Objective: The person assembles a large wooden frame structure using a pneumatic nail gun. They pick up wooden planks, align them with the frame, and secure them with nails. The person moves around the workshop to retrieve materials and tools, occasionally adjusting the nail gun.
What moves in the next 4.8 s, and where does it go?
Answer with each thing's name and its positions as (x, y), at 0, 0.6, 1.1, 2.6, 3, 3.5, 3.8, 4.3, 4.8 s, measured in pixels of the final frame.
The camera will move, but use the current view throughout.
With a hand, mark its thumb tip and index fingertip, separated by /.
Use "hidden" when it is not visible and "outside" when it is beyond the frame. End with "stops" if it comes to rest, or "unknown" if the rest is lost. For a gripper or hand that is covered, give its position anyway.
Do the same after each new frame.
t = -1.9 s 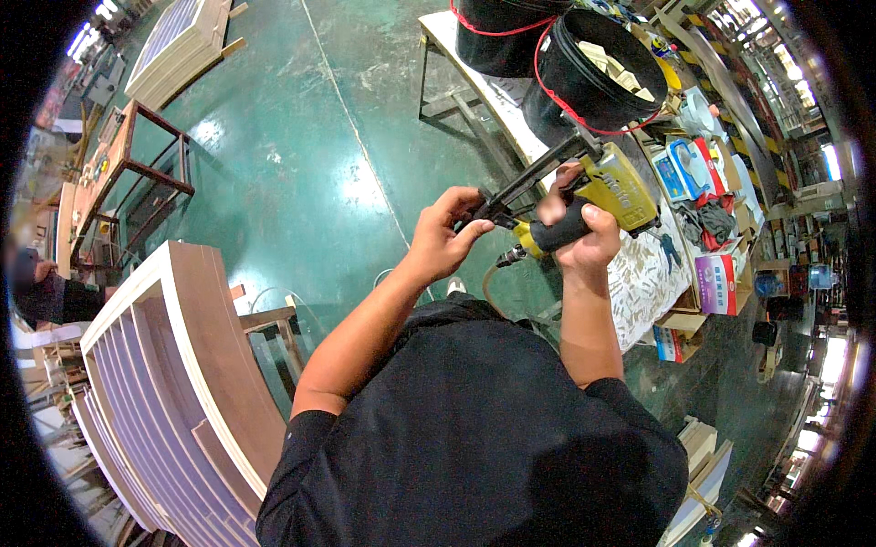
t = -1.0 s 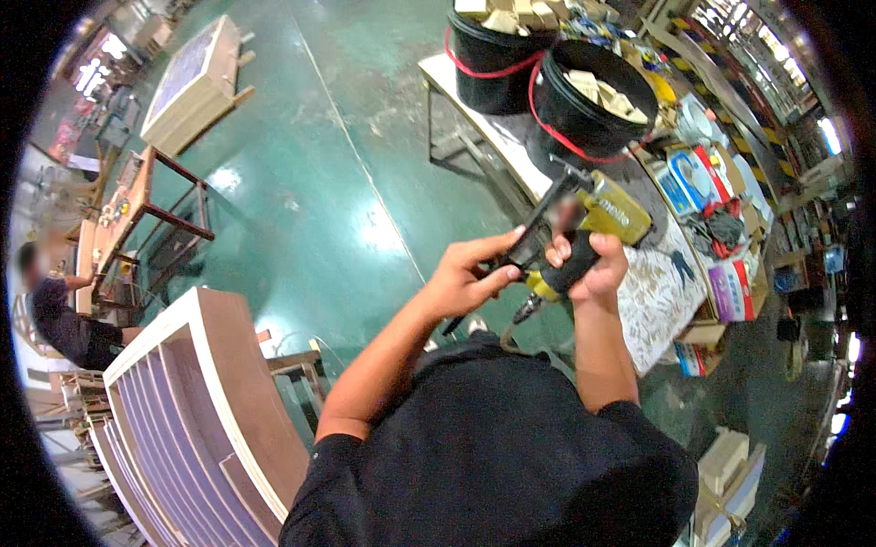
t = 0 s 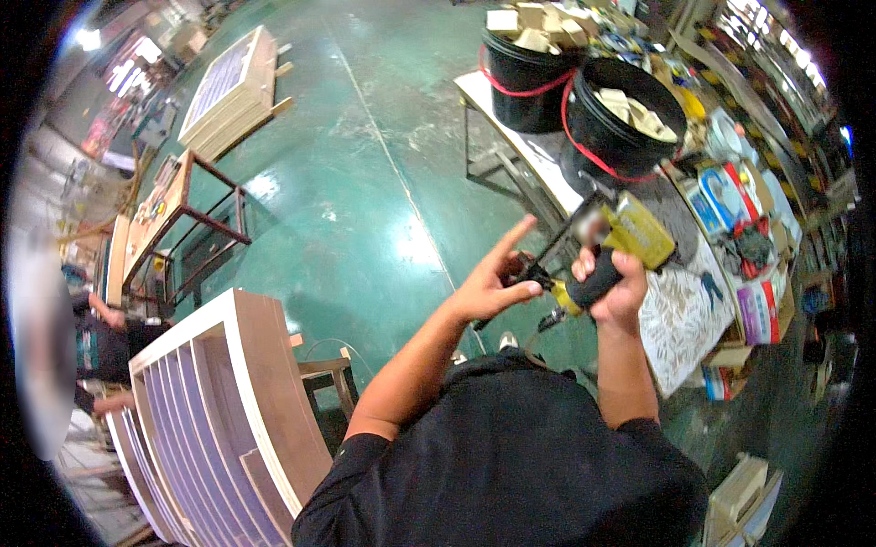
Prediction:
yellow and black pneumatic nail gun: (600, 250) (615, 225) (589, 225) (569, 314) (574, 332) (533, 374) (503, 402) (472, 410) outside
left hand: (536, 288)/(534, 233) (539, 380)/(548, 314) (564, 328)/(560, 277) (492, 363)/(486, 362) outside outside outside outside outside
right hand: (618, 255)/(601, 215) (644, 226)/(609, 212) (614, 228)/(575, 223) (560, 315)/(561, 313) (569, 352)/(570, 343) (502, 399)/(505, 387) (502, 416)/(506, 404) (474, 419)/(474, 415) outside

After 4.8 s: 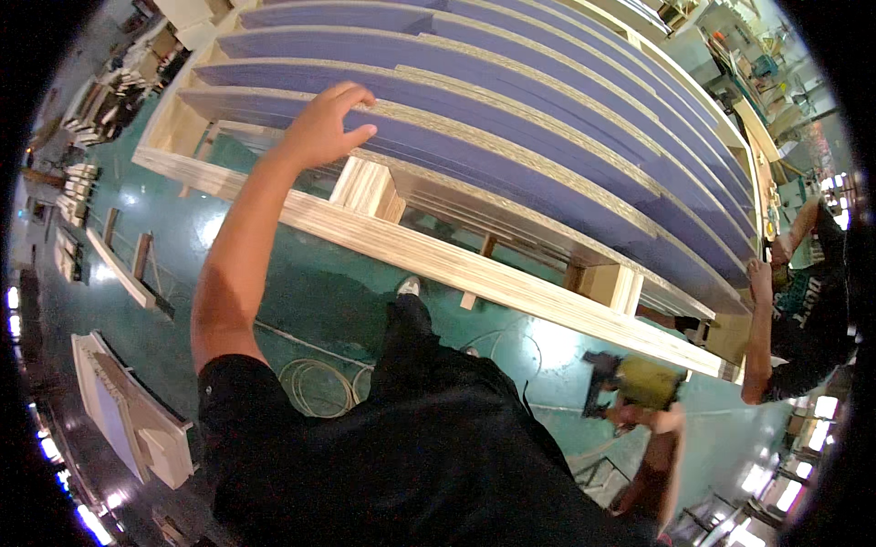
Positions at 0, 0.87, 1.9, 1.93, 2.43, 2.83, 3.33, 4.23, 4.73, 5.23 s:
yellow and black pneumatic nail gun: (632, 387) (435, 92) (652, 228) (651, 236) (659, 235) (662, 234) (670, 191) (681, 176) (518, 78) (434, 52)
left hand: (372, 133)/(371, 109) (384, 130)/(395, 114) (510, 188)/(518, 163) (524, 201)/(532, 176) (578, 219)/(581, 202) (579, 219)/(586, 202) (616, 181)/(624, 165) (603, 179)/(608, 162) (401, 101)/(408, 82) (402, 96)/(408, 78)
right hand: (625, 411)/(619, 385) (431, 112)/(431, 103) (660, 253)/(654, 229) (659, 260)/(654, 237) (666, 261)/(665, 233) (668, 259)/(665, 228) (674, 215)/(666, 194) (685, 199)/(684, 191) (537, 102)/(529, 91) (440, 73)/(433, 66)

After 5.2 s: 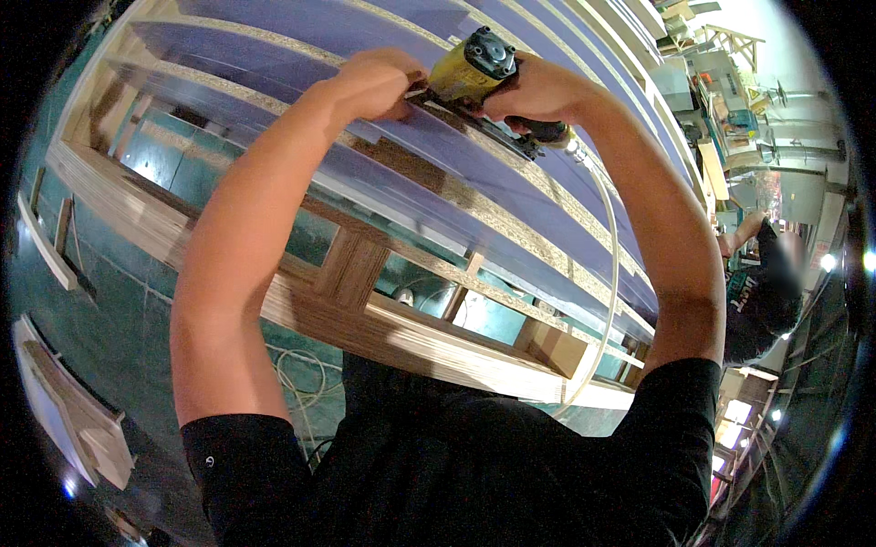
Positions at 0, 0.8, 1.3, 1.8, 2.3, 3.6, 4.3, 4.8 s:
yellow and black pneumatic nail gun: (482, 82) (571, 104) (509, 37) (519, 47) (656, 201) (680, 244) (483, 502) (405, 536)
left hand: (403, 108)/(416, 86) (431, 64)/(440, 35) (445, 68)/(443, 47) (436, 64)/(444, 42) (528, 130)/(534, 111) (568, 171)/(576, 151) (579, 152)/(596, 136) (572, 430)/(582, 427)
right hand: (486, 119)/(470, 97) (570, 129)/(564, 118) (513, 62)/(508, 60) (526, 77)/(520, 73) (656, 224)/(648, 213) (670, 258)/(668, 248) (481, 491)/(478, 491) (402, 529)/(404, 541)

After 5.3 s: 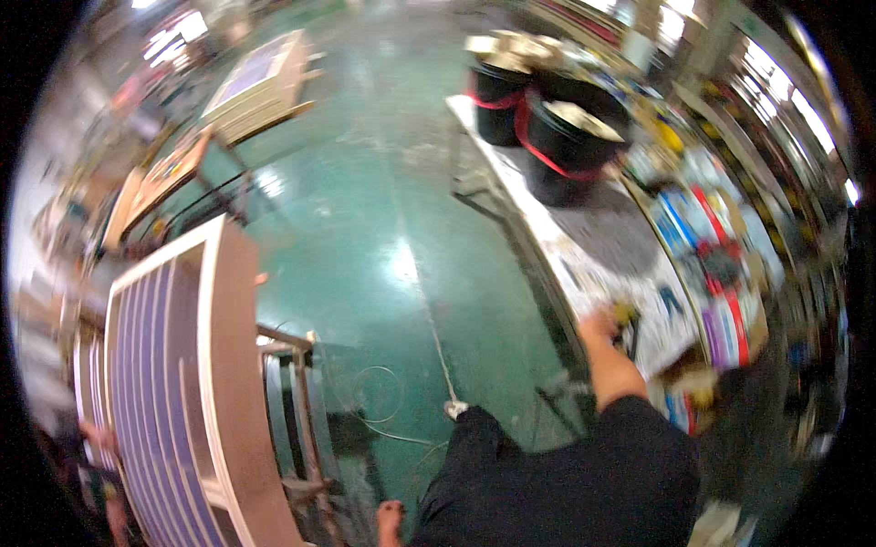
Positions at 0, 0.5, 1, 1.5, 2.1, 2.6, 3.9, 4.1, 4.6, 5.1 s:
left hand: (399, 497)/(401, 498) (424, 546)/outside outside outside outside outside outside unknown
right hand: (589, 322)/(603, 311) (379, 511)/(378, 507) (397, 496)/(402, 491) outside outside outside outside outside outside outside

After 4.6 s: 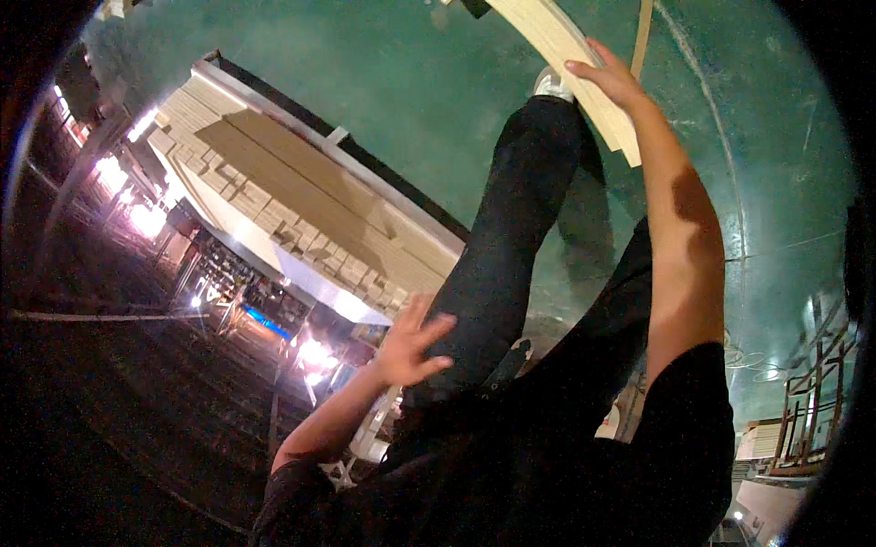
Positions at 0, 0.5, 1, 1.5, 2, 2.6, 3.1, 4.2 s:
bundle of long plywood strips: (550, 30) (577, 40) outside outside outside outside hidden outside
left hand: (431, 325)/(433, 289) (447, 325)/(443, 277) (515, 88)/(506, 77) outside outside (517, 144)/(565, 102) outside unknown
right hand: (569, 46)/(586, 21) (575, 49)/(593, 27) (609, 136)/(633, 101) (646, 157)/(665, 119) (591, 182)/(641, 145) (605, 337)/(662, 312) (612, 450)/(674, 449) outside/(742, 542)

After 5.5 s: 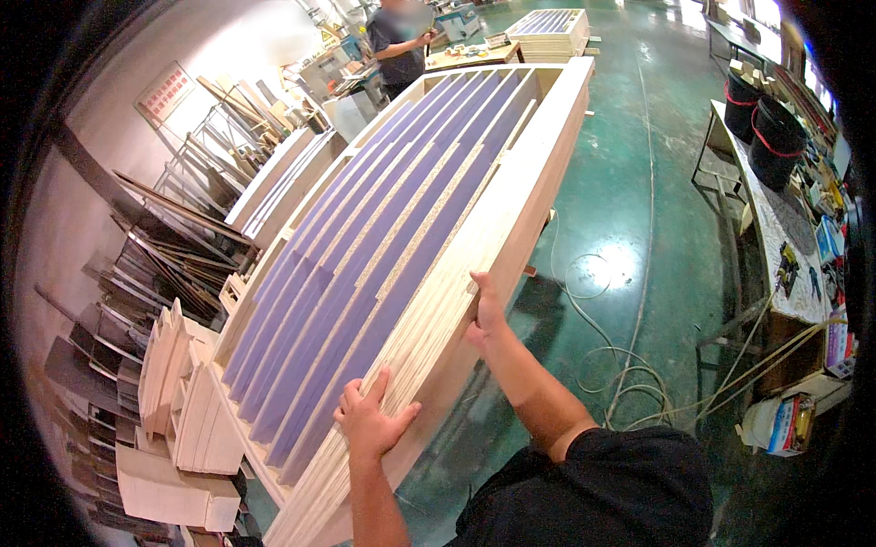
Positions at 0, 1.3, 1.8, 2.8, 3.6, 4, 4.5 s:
bundle of long plywood strips: (482, 253) (512, 281) (550, 289) (588, 377) (597, 371) (581, 410) (525, 501)
left hand: (419, 414)/(383, 374) (424, 408)/(406, 384) (449, 482)/(420, 457) (399, 464)/(370, 444) (394, 457)/(365, 437) (478, 508)/(457, 483) outside
right hand: (474, 272)/(454, 271) (493, 290)/(481, 294) (532, 339)/(507, 342) (616, 320)/(609, 323) (624, 319)/(616, 323) (612, 360)/(604, 363) (568, 452)/(558, 451)

